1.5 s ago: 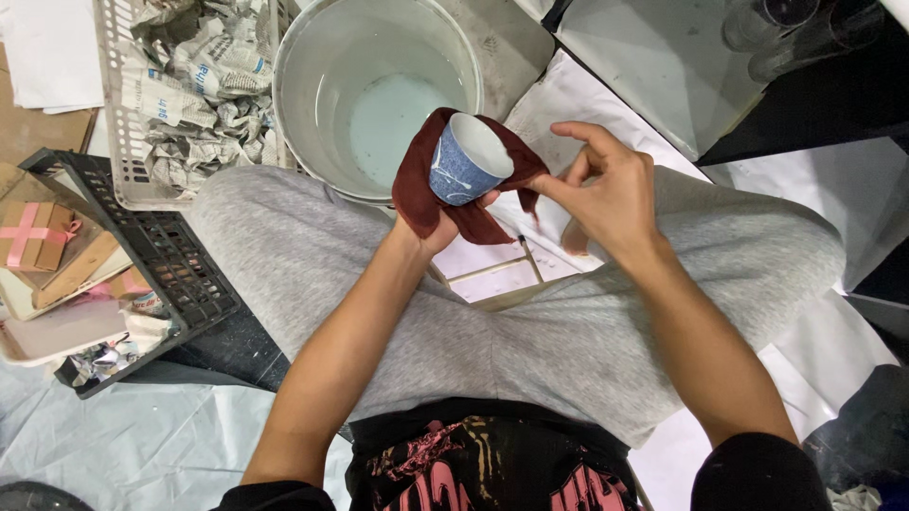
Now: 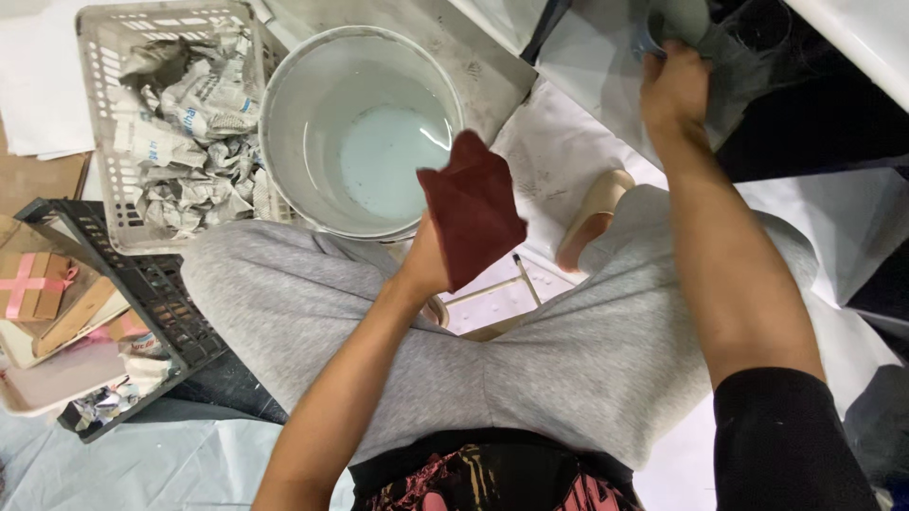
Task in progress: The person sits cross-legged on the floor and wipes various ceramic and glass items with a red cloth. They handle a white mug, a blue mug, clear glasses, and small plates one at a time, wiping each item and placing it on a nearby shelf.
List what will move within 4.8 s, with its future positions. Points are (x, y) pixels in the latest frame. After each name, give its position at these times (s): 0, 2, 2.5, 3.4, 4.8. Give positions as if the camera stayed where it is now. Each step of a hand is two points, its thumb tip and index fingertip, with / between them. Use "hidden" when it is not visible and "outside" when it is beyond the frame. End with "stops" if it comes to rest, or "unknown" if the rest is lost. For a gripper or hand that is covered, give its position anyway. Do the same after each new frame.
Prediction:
dark red cloth: (473, 210) (355, 186) (337, 236) (385, 253) (417, 267)
blue patterned mug: (673, 28) (635, 31) stops
tall ribbed clear glass: hidden outside (325, 198) (342, 212) (472, 311)
left hand: (504, 226)/(499, 201) (398, 196)/(375, 155) (334, 189)/(353, 169) (430, 240)/(430, 205) (428, 252)/(432, 217)
right hand: (649, 59)/(669, 47) outside (359, 254)/(392, 221) (392, 282)/(408, 247) (507, 327)/(470, 308)

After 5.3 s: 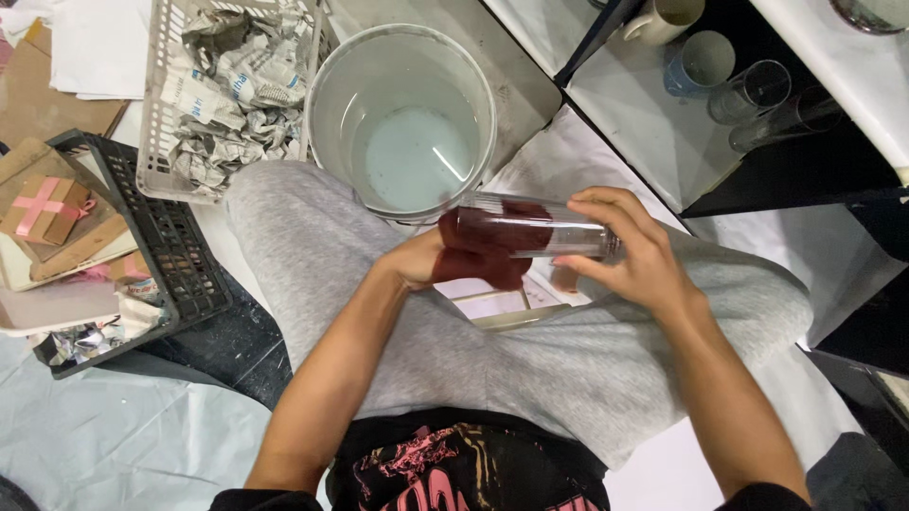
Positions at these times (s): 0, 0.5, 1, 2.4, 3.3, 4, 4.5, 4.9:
dark red cloth: (486, 247) (503, 240) (511, 226) (509, 248) (508, 215) (475, 200) (506, 280) (496, 300)
tall ribbed clear glass: (537, 231) (550, 224) (556, 224) (560, 228) (543, 207) (554, 221) (538, 281) (526, 274)
left hand: (505, 271)/(535, 218) (521, 250)/(541, 226) (526, 269)/(531, 249) (512, 217)/(535, 219) (532, 249)/(523, 213) (447, 171)/(476, 165) (535, 251)/(554, 290) (544, 274)/(543, 260)
right hand: (560, 265)/(572, 205) (605, 201)/(595, 191) (609, 174)/(591, 191) (605, 241)/(598, 186) (605, 172)/(585, 193) (625, 190)/(603, 188) (587, 223)/(562, 223) (536, 220)/(535, 225)

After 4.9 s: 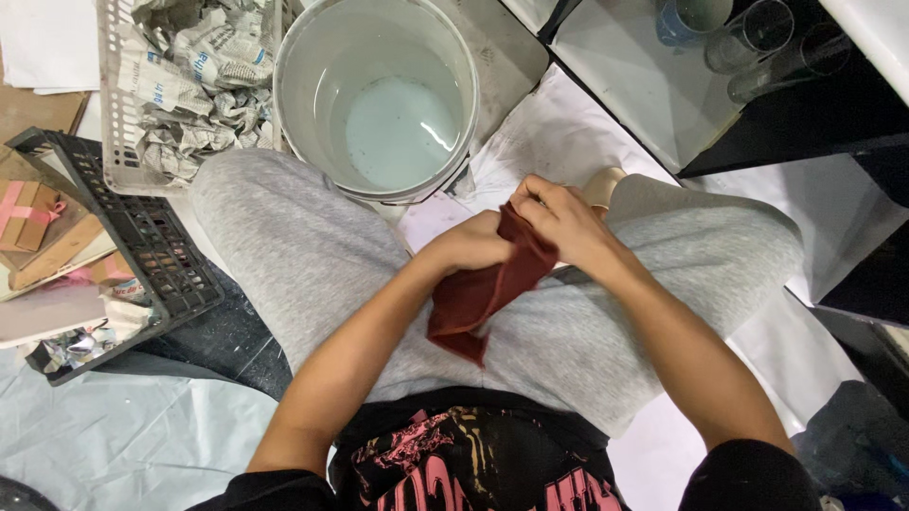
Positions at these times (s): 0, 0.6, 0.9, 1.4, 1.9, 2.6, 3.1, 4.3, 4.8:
dark red cloth: (490, 284) (527, 229) (506, 282) (487, 181) (436, 141) (494, 190) (500, 195) (571, 231) (592, 227)
tall ribbed clear glass: (518, 255) (565, 216) (544, 243) (542, 192) (483, 171) (510, 207) (511, 198) (762, 112) (758, 63)
left hand: (537, 253)/(536, 239) (523, 276)/(511, 222) (523, 245)/(550, 246) (467, 140)/(517, 143) (451, 145)/(460, 130) (488, 176)/(516, 176) (479, 170)/(503, 173) (589, 191)/(617, 225) (619, 203)/(604, 224)
right hand: (525, 198)/(525, 203) (587, 173)/(587, 172) (563, 201)/(549, 199) (630, 161)/(620, 153) (488, 206)/(505, 155) (529, 165)/(501, 159) (535, 163)/(521, 156) (663, 118)/(755, 88) (695, 62)/(781, 57)

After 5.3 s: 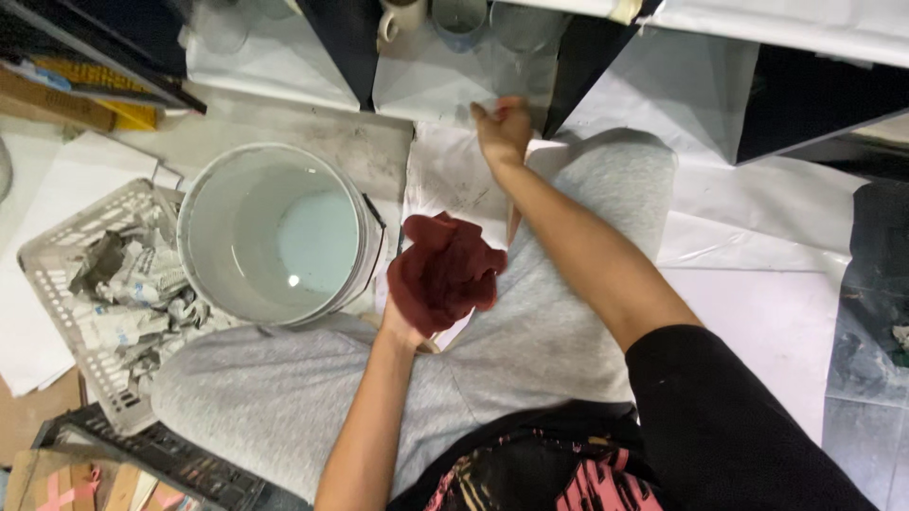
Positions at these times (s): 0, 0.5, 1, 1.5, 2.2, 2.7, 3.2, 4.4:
dark red cloth: (445, 271) (439, 266) (411, 266) (312, 279) (69, 321) (79, 332) (181, 301) (298, 276)
tall ribbed clear glass: (216, 23) (216, 23) (216, 23) (216, 23) (216, 23) hidden hidden (283, 208)
left hand: (439, 233)/(443, 252) (481, 267)/(455, 260) (396, 223)/(454, 239) (275, 258)/(311, 211) (16, 339)/(27, 269) (31, 312)/(68, 301) (127, 303)/(171, 275) (297, 273)/(294, 246)
right hand: (466, 103)/(500, 90) (467, 87)/(498, 59) (466, 90)/(489, 75) (338, 173)/(323, 165) (221, 103)/(186, 50) unknown

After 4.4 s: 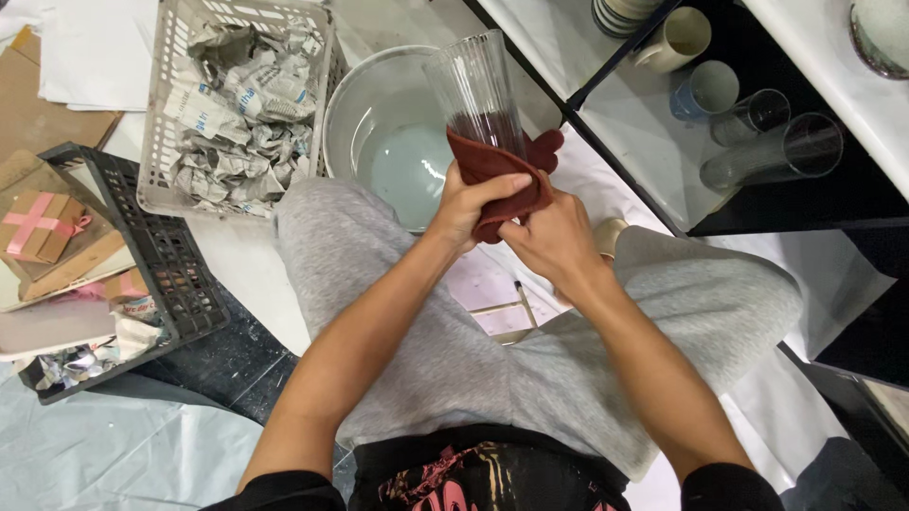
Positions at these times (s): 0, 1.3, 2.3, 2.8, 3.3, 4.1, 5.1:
dark red cloth: (504, 182) (489, 166) (507, 193) (495, 189) (477, 177) (469, 188) (486, 188)
tall ribbed clear glass: (483, 116) (514, 211) (510, 204) (490, 183) (469, 158) (480, 189) (574, 171)
left hand: (515, 179)/(517, 156) (479, 158)/(509, 139) (491, 168)/(521, 162) (480, 155)/(499, 151) (454, 143)/(485, 146) (440, 143)/(513, 144) (487, 152)/(503, 148)
right hand: (497, 217)/(508, 177) (558, 218)/(496, 216) (509, 248)/(505, 270) (517, 240)/(541, 225) (486, 252)/(484, 225) (468, 255)/(534, 201) (633, 179)/(625, 166)

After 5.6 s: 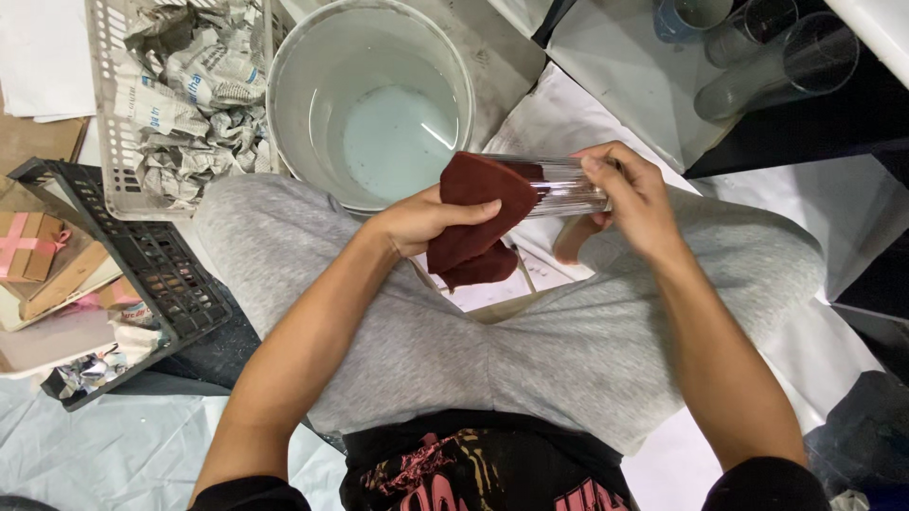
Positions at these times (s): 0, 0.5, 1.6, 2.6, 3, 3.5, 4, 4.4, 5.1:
dark red cloth: (476, 216) (469, 194) (471, 179) (476, 183) (467, 174) (491, 197) (481, 216) (481, 203) (477, 178)
tall ribbed clear glass: (540, 185) (533, 189) (541, 169) (541, 176) (544, 183) (541, 199) (535, 206) (563, 198) (556, 184)
left hand: (498, 208)/(515, 192) (470, 146)/(495, 156) (486, 163)/(503, 153) (501, 192)/(498, 160) (491, 186)/(496, 160) (508, 252)/(518, 208) (524, 265)/(522, 206) (449, 163)/(510, 164) (483, 162)/(495, 164)
right hand: (588, 162)/(575, 165) (557, 209)/(577, 154) (578, 169)/(583, 133) (588, 166)/(589, 135) (575, 181)/(587, 156) (609, 156)/(594, 162) (609, 162)/(591, 159) (596, 185)/(601, 165) (630, 155)/(620, 149)

